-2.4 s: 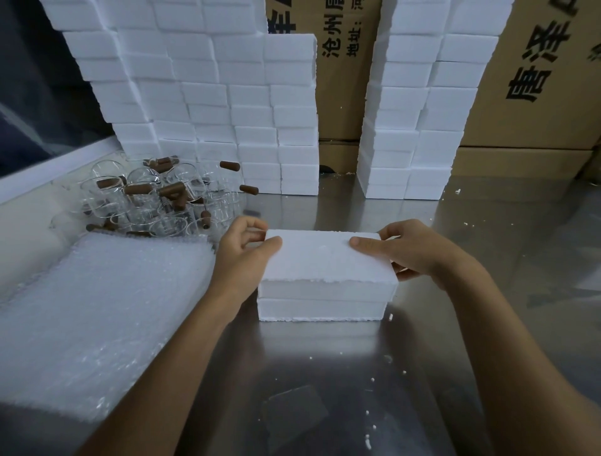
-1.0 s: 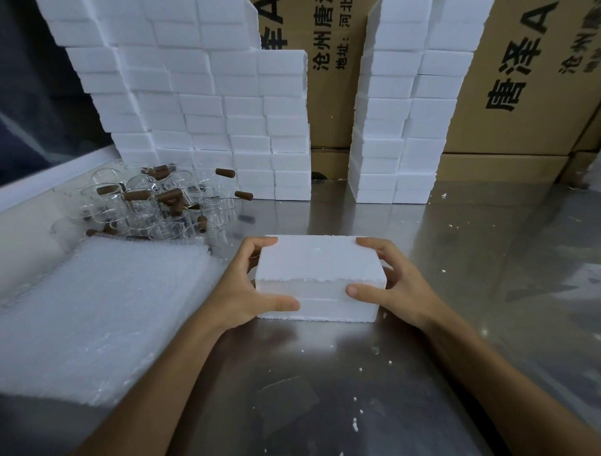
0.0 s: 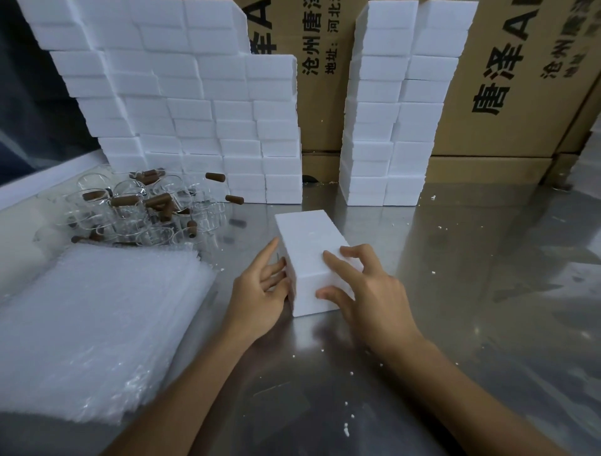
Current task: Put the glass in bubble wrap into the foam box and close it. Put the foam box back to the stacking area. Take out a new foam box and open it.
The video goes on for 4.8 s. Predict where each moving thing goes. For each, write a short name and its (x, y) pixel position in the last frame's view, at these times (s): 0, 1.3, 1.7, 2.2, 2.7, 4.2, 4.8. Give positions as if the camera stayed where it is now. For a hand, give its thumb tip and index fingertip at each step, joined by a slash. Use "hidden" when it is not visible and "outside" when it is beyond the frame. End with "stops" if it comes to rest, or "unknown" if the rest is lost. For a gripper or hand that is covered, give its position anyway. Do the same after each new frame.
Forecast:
closed white foam box: (315, 260) (327, 192) (324, 182) (323, 179) (328, 179) stops
white foam box base: (272, 90) (272, 90) (272, 90) (272, 90) (272, 90) (276, 74) (296, 232)
white foam box lid: (271, 68) (271, 68) (271, 68) (271, 68) (271, 68) (276, 50) (303, 203)
left hand: (289, 279)/(278, 237) (325, 233)/(312, 212) (323, 231)/(318, 229) (306, 237)/(309, 239) (281, 249)/(284, 252) (284, 250)/(285, 255) (245, 236)/(247, 236)
right hand: (321, 292)/(328, 259) (331, 209)/(337, 185) (330, 194)/(336, 176) (330, 194)/(335, 175) (276, 109)/(299, 59) (295, 96)/(290, 40) (335, 253)/(343, 202)

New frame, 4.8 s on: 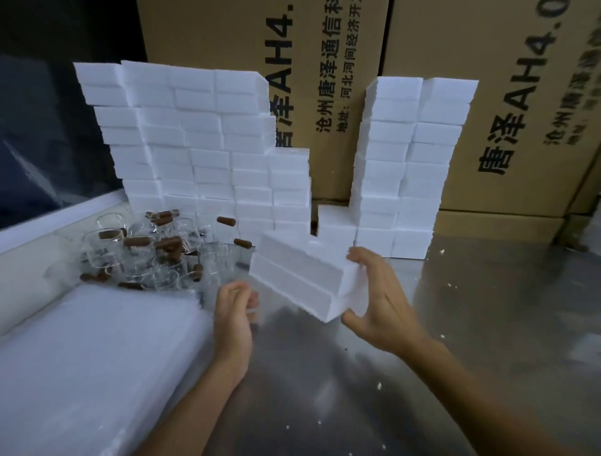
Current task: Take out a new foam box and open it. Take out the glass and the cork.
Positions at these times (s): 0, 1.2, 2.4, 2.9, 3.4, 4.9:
white foam box base: (299, 290) (297, 351) stops
white foam box lid: (308, 258) (317, 305) (287, 301) stops
glass cup with wooden handle: (222, 246) (223, 279) hidden hidden (226, 249) (292, 266)
left hand: (248, 285)/(250, 285) (273, 299)/(260, 331) (265, 317)/(260, 293) unknown
right hand: (339, 309)/(348, 258) (351, 308)/(342, 313) (311, 294)/(323, 283) (199, 296)/(200, 289) (201, 271)/(212, 274) (280, 301)/(285, 252)

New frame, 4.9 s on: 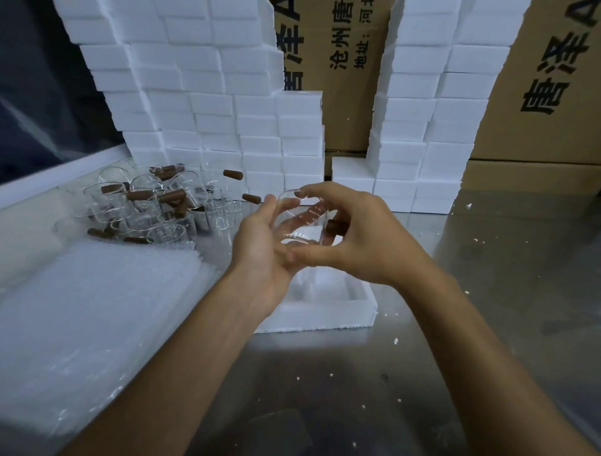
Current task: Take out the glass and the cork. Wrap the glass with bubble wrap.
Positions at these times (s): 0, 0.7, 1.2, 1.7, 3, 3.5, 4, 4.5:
glass cup with wooden handle: (302, 218) (300, 238) (304, 235) (310, 234) (312, 216) (313, 181) (316, 170) (328, 175)
bubble wrap bag: (99, 324) (87, 318) (86, 314) (106, 277) (188, 266) (245, 245) (260, 225) (275, 230)
left hand: (275, 194)/(306, 204) (187, 232)/(186, 226) (170, 255)/(165, 249) (197, 209)/(220, 204) (267, 229)/(262, 238) (249, 240)/(262, 225) (287, 217)/(275, 218) (244, 218)/(274, 220)
right hand: (287, 252)/(292, 198) (295, 274)/(296, 225) (295, 270)/(301, 223) (303, 267)/(311, 221) (295, 268)/(335, 233) (287, 217)/(336, 213) (330, 159)/(305, 186) (338, 160)/(323, 182)

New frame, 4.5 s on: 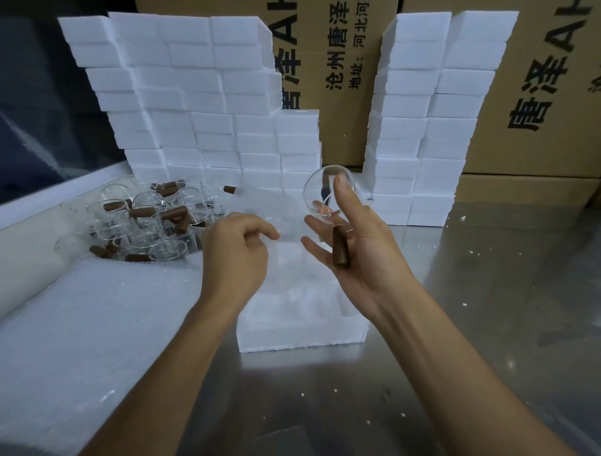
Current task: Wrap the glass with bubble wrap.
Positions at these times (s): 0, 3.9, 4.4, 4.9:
glass cup with wooden handle: (330, 195) (279, 245) (266, 231) (305, 239)
bubble wrap bag: (277, 246) (304, 269) (280, 212) (328, 206)
left hand: (248, 236)/(277, 238) (282, 223)/(275, 218) (256, 213)/(248, 211) (301, 237)/(299, 230)
right hand: (340, 182)/(324, 200) (308, 238)/(299, 227) (321, 218)/(321, 238) (327, 231)/(326, 231)

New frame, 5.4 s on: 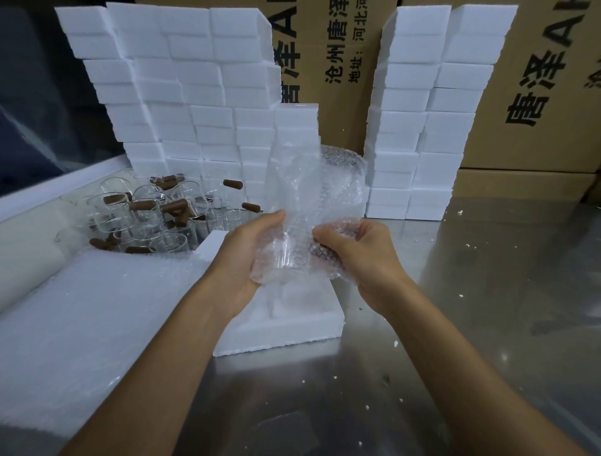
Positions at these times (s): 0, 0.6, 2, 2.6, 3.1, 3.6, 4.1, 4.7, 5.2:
glass cup with wooden handle: (293, 246) (279, 250) (306, 245) (325, 250) (313, 230) (305, 243) (302, 248) (292, 250) (292, 248)
bubble wrap bag: (310, 214) (292, 216) (299, 236) (325, 246) (313, 225) (305, 230) (302, 246) (293, 249) (298, 253)
left hand: (290, 216)/(297, 220) (259, 216)/(260, 217) (224, 180)/(235, 180) (355, 268)/(334, 263) (340, 235)/(303, 206) (336, 270)/(323, 237) (331, 268)/(315, 235) (298, 217)/(306, 232) (289, 209)/(315, 225)
right hand: (316, 233)/(315, 240) (320, 225)/(322, 201) (340, 216)/(354, 255) (355, 207)/(373, 240) (344, 186)/(341, 229) (328, 237)/(308, 252) (289, 232)/(321, 271) (270, 278)/(280, 246) (289, 242)/(283, 241)

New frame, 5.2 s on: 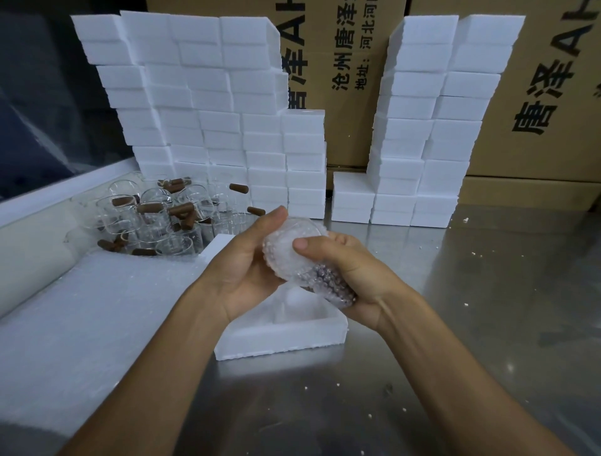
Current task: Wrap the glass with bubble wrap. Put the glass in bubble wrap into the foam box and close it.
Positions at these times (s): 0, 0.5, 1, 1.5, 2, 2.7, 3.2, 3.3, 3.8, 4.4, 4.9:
white foam box base: (282, 325) (282, 318) (315, 310) stops
white foam box lid: (216, 249) (216, 249) (216, 249) (216, 249) (216, 249) (216, 249) (216, 249) (216, 249) (216, 249) (258, 249) (268, 248)
glass cup with wooden handle: (297, 254) (336, 240) (323, 241) (302, 239) (306, 246) (297, 268) (295, 286) (295, 286) (300, 283) (296, 278) (296, 278)
bubble wrap bag: (303, 259) (336, 243) (325, 241) (310, 239) (311, 245) (302, 266) (301, 286) (302, 286) (306, 284) (301, 279) (301, 279)
left hand: (295, 215)/(320, 231) (282, 344)/(284, 283) (322, 308)/(302, 244) (307, 251)/(287, 217) (319, 269)/(290, 235) (308, 286)/(304, 231) (290, 303)/(299, 258) (295, 305)/(299, 257) (309, 294)/(301, 254) (253, 257)/(222, 238) (247, 260)/(230, 248)
right hand: (294, 248)/(288, 247) (319, 232)/(320, 229) (324, 245)/(328, 247) (321, 233)/(321, 215) (334, 218)/(335, 245) (327, 238)/(321, 244) (324, 275)/(322, 276) (326, 276)/(323, 274) (336, 276)/(329, 277) (326, 243)/(329, 233) (317, 238)/(314, 236)

